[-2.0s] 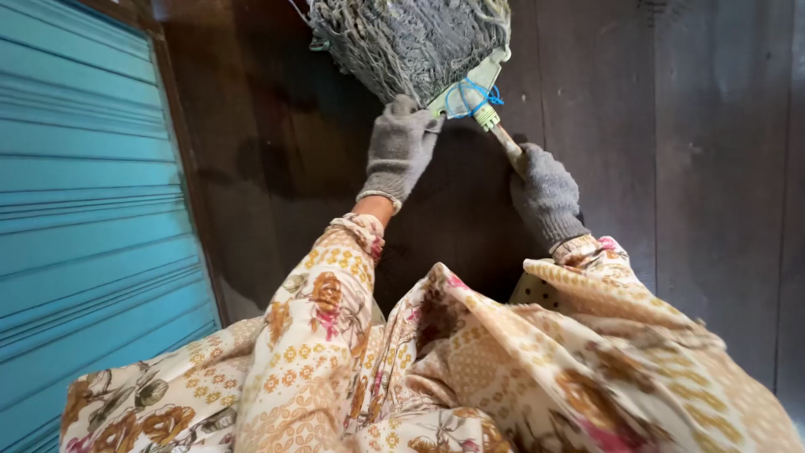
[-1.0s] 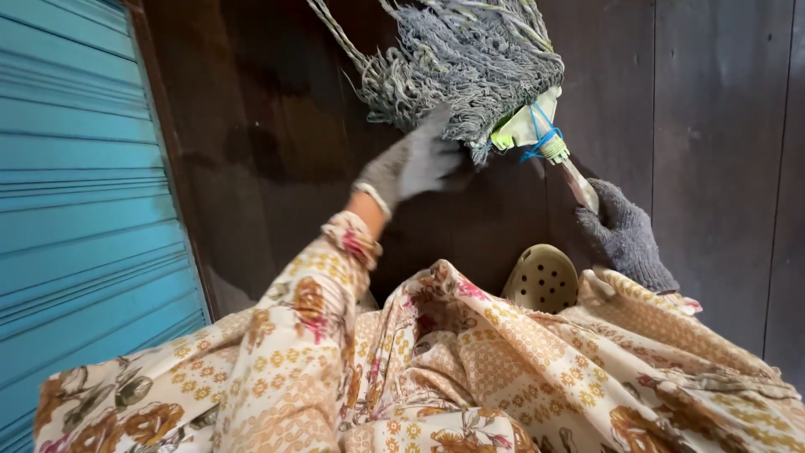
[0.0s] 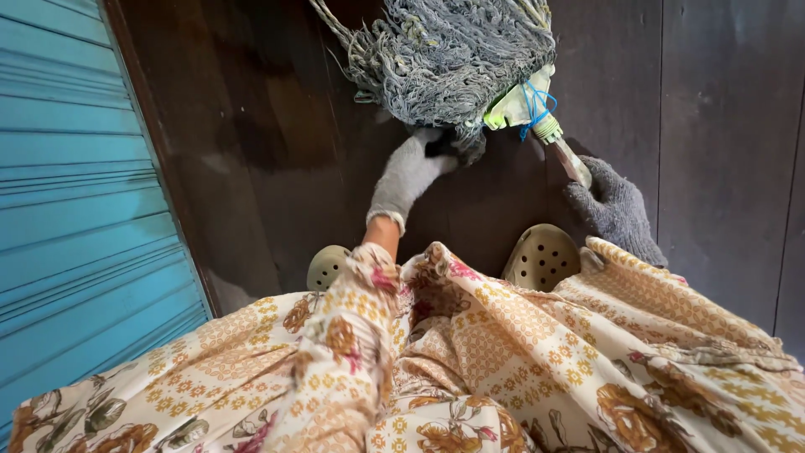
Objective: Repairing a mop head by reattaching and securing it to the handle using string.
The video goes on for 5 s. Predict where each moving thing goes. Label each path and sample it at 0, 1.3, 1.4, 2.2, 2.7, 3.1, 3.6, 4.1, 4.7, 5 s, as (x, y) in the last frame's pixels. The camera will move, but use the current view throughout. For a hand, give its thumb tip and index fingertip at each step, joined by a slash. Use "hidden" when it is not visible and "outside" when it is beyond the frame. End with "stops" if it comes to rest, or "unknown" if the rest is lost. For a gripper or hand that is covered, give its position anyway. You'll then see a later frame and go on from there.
grey string mop with green clamp and wooden handle: (499, 82) (488, 82) (486, 82) (493, 82) (505, 77) (501, 66) (482, 73) (481, 69) (486, 72) (518, 84)
left hand: (456, 162)/(441, 134) (456, 122)/(458, 123) (456, 126)/(458, 126) (481, 135)/(459, 116) (461, 123)/(458, 79) (452, 134)/(456, 94) (450, 119)/(447, 108) (469, 105)/(471, 94) (479, 113)/(481, 95) (481, 115)/(478, 100)
right hand: (570, 189)/(576, 160) (548, 182)/(561, 154) (548, 182)/(561, 153) (528, 106)/(532, 84) (536, 97)/(540, 88) (478, 114)/(490, 86) (489, 98)/(497, 80) (490, 91)/(505, 76) (495, 94)/(503, 79) (495, 149)/(515, 128)

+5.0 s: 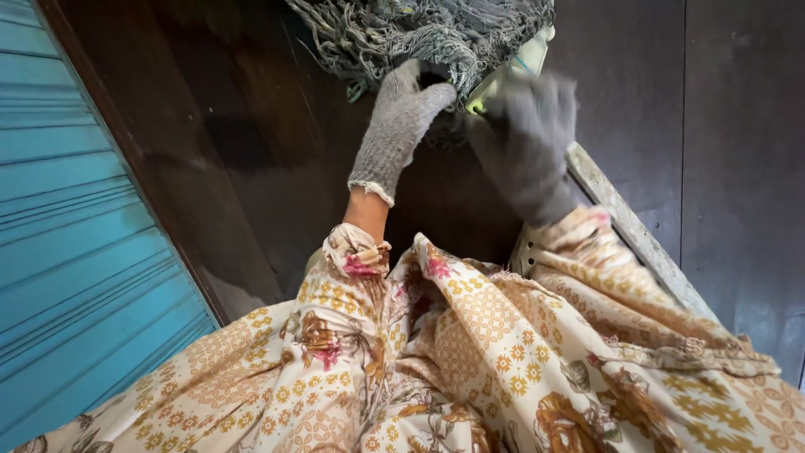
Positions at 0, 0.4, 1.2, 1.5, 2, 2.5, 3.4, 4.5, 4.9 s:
grey string mop with green clamp and wooden handle: (491, 53) (487, 51) (478, 32) (459, 32) (447, 38) (457, 55) (480, 55) (454, 43) (434, 47)
left hand: (453, 92)/(451, 75) (453, 76)/(448, 63) (454, 93)/(452, 69) (456, 95)/(453, 69) (473, 118)/(437, 76) (475, 118)/(440, 78) (472, 108)/(438, 75) (474, 108)/(440, 74) (469, 113)/(447, 84)
right hand: (467, 130)/(484, 105) (454, 110)/(454, 100) (469, 81)/(496, 55) (460, 68)/(473, 51) (463, 64)/(455, 53) (490, 122)/(458, 70) (547, 62)/(544, 38) (470, 76)/(464, 72) (448, 110)/(434, 97)

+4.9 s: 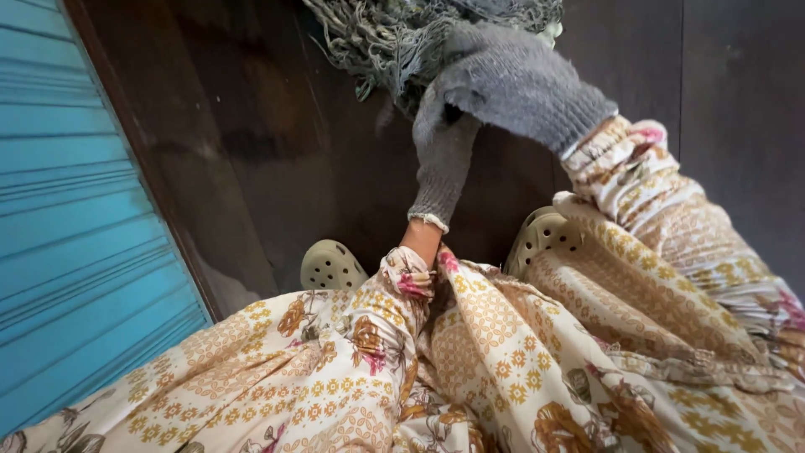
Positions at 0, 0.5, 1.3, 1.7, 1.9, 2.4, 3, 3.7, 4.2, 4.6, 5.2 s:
grey string mop with green clamp and wooden handle: (447, 35) (443, 31) (450, 26) (465, 32) (484, 32) (488, 49) (481, 54) (479, 49) (481, 41) (491, 10) outside
blue string: hidden hidden (444, 89) (461, 65) (478, 70) (485, 90) (484, 95) (497, 93) (530, 72) (537, 64) (531, 63)
left hand: (480, 105)/(458, 74) (461, 95)/(452, 75) (444, 95)/(440, 70) (454, 73)/(458, 56) (450, 76)/(451, 59) (496, 123)/(443, 75) (480, 101)/(470, 89) (504, 99)/(495, 94) (516, 87)/(512, 55) (533, 54)/(533, 38) (538, 30)/(532, 26)
right hand: (459, 100)/(445, 87) (453, 81)/(448, 69) (459, 89)/(451, 78) (477, 65)/(487, 46) (489, 75)/(492, 69) (492, 124)/(511, 103) (513, 128)/(510, 102) (527, 97)/(531, 69) (543, 78)/(533, 72) (551, 70)/(532, 64) (543, 68)/(536, 56)

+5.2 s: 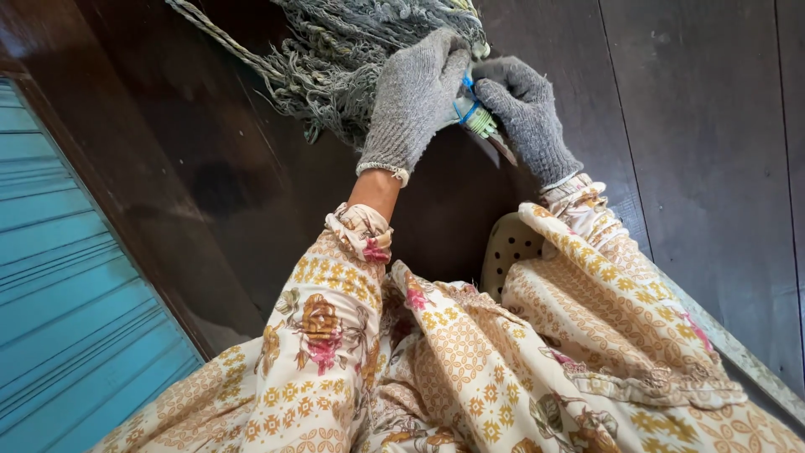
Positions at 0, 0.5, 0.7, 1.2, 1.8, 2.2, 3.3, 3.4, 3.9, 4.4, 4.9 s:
grey string mop with green clamp and wooden handle: (418, 28) (416, 28) (419, 35) (421, 40) (416, 53) (417, 54) (416, 48) (417, 48) (418, 48) (419, 52) (406, 31)
blue string: (468, 83) (472, 84) (475, 82) (474, 84) (473, 90) (473, 89) hidden hidden (476, 85) (502, 95) (495, 86)
left hand: (467, 52)/(463, 48) (460, 81)/(459, 73) (473, 94)/(460, 78) (472, 82)/(458, 80) (469, 88)/(458, 85) (467, 89)/(456, 83) (479, 90)/(472, 77) (480, 93)/(475, 78) (479, 93)/(474, 74) (476, 94)/(470, 81) (454, 57)/(449, 38)
right hand: (480, 86)/(472, 75) (480, 85)/(476, 86) (482, 84)/(477, 82) (484, 86)/(477, 85) (479, 95)/(468, 86) (477, 98)/(473, 90) (483, 93)/(478, 86) (490, 96)/(483, 91) (487, 85)/(487, 75) (523, 66)/(531, 43) (492, 104)/(486, 97)

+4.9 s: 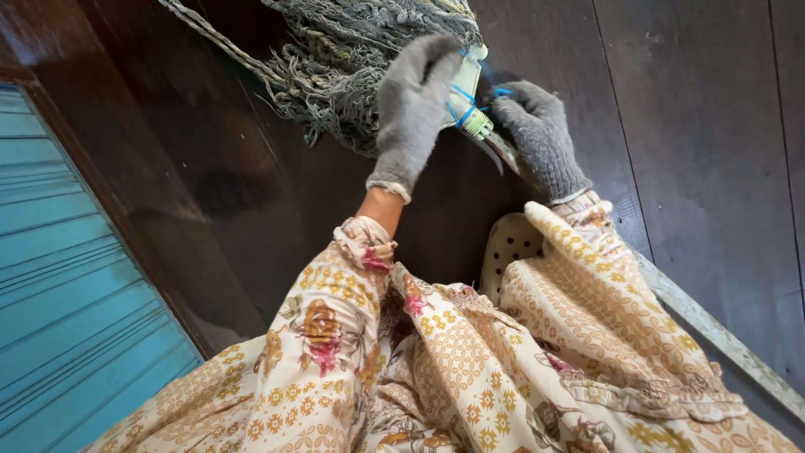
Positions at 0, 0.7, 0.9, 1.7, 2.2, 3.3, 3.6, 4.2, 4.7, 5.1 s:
grey string mop with green clamp and wooden handle: (409, 35) (422, 77) (421, 80) (422, 75) (422, 76) (422, 76) (432, 71) (422, 81) (427, 85) (425, 75)
blue string: (496, 89) (453, 141) (449, 136) (430, 130) (431, 123) (461, 114) (466, 108) (468, 105) (472, 109) (467, 87)
left hand: (455, 61)/(451, 42) (483, 154)/(481, 143) (485, 146)/(486, 136) (481, 162)/(475, 146) (451, 135)/(444, 127) (456, 144)/(460, 131) (481, 127)/(484, 122) (442, 134)/(427, 127) (453, 157)/(444, 150) (461, 145)/(458, 144)
right hand: (493, 107)/(487, 100) (500, 133)/(494, 131) (502, 143)/(493, 131) (444, 149)/(448, 131) (459, 138)/(460, 126) (469, 129)/(463, 128) (481, 131)/(468, 122) (488, 131)/(468, 118) (493, 131)/(473, 119) (473, 81)/(456, 83)

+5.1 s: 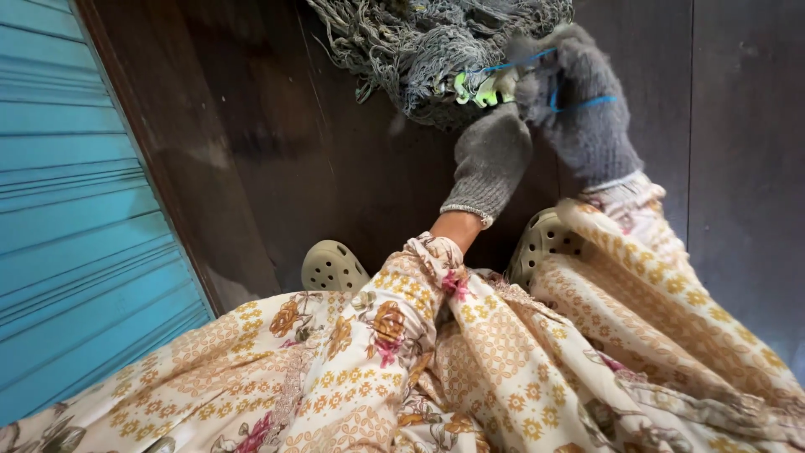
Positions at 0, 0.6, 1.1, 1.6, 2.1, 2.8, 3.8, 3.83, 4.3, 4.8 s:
grey string mop with green clamp and wooden handle: (493, 45) (511, 33) (506, 45) (503, 44) (514, 35) (492, 3) (484, 15) (484, 16) (508, 46) (500, 31)
blue string: (543, 60) (499, 84) (487, 92) (482, 93) (477, 77) hidden (490, 75) (490, 75) (489, 53) (499, 64)
left hand: (516, 126)/(512, 125) (488, 76)/(491, 72) (452, 70)/(458, 63) (441, 72)/(441, 59) (450, 58)/(453, 50) (485, 63)/(493, 60) (467, 59)/(470, 51) (470, 60)/(470, 51) (479, 59)/(477, 50) (467, 81)/(471, 62)
right hand: (564, 48)/(543, 49) (506, 119)/(506, 116) (513, 129)/(507, 125) (512, 123)/(518, 120) (462, 142)/(461, 137) (465, 60)/(467, 72) (500, 70)/(485, 51) (498, 70)/(485, 47) (506, 6)/(501, 13) (548, 14)/(536, 27)

